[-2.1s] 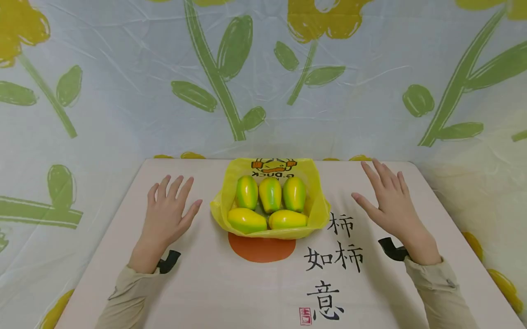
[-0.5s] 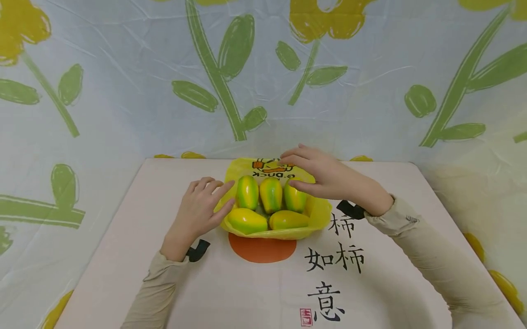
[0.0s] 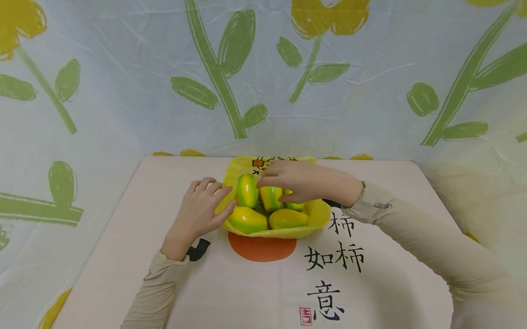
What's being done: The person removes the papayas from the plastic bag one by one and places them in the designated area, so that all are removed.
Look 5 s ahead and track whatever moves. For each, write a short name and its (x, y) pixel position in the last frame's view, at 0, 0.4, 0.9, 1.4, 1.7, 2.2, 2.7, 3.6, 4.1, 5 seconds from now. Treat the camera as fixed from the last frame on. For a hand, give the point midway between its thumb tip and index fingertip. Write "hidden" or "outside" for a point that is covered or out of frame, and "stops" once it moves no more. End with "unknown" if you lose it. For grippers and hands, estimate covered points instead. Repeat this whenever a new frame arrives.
right hand: (270, 196) (273, 215) (282, 226) (284, 221) (284, 222) (284, 223) (284, 223) (281, 222) (283, 225) (283, 218)

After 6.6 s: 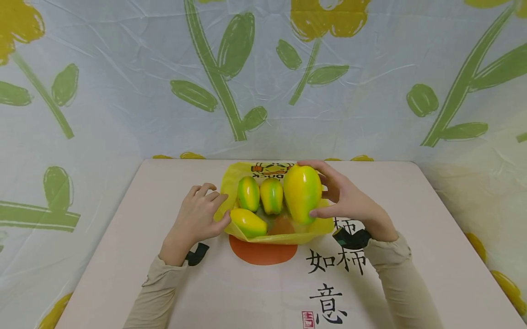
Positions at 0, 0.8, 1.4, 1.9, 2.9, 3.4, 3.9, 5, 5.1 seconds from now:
yellow-green papaya: (302, 194) (346, 173) (353, 176) (352, 181) (349, 187) stops
right hand: (306, 189) (353, 169) (360, 170) (357, 174) (351, 180) stops

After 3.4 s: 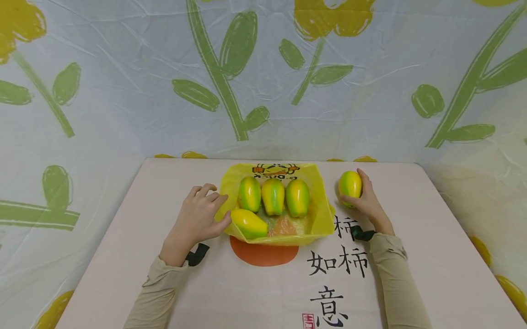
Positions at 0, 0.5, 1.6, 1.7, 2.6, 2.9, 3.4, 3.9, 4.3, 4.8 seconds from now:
right hand: (353, 183) (353, 183) (353, 183) (353, 183) (352, 182) (352, 182) (357, 177) (362, 171) (357, 167) (339, 170)

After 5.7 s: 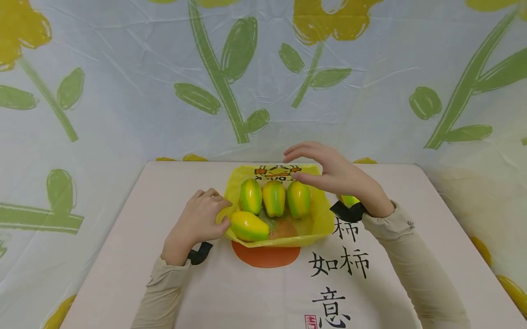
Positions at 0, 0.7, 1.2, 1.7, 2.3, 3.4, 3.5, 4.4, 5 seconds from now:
yellow-green papaya: (249, 227) (249, 227) (249, 227) (249, 227) (249, 229) (251, 228) (252, 227) (262, 206) (279, 198)
right hand: (290, 171) (258, 182) (251, 200) (249, 222) (249, 228) (251, 228) (251, 228) (263, 209) (284, 202)

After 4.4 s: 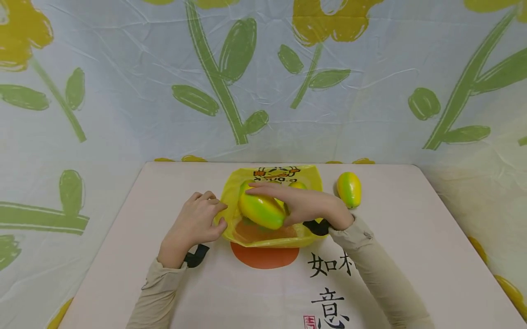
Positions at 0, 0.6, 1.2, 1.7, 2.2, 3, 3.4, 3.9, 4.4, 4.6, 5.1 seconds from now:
yellow-green papaya: (262, 209) (280, 201) (312, 196) (337, 185) (362, 172) (382, 169) (383, 175) (378, 183) (372, 188) stops
right hand: (263, 211) (285, 205) (320, 200) (347, 190) (371, 178) (386, 173) (387, 178) (380, 185) (374, 186) stops

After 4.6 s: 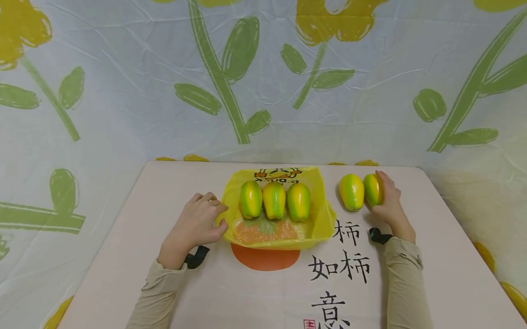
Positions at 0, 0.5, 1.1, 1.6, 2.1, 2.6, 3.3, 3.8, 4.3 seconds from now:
right hand: (376, 188) (378, 190) (386, 191) (383, 190) (380, 191) (379, 192) (383, 188) (389, 181) (389, 175)

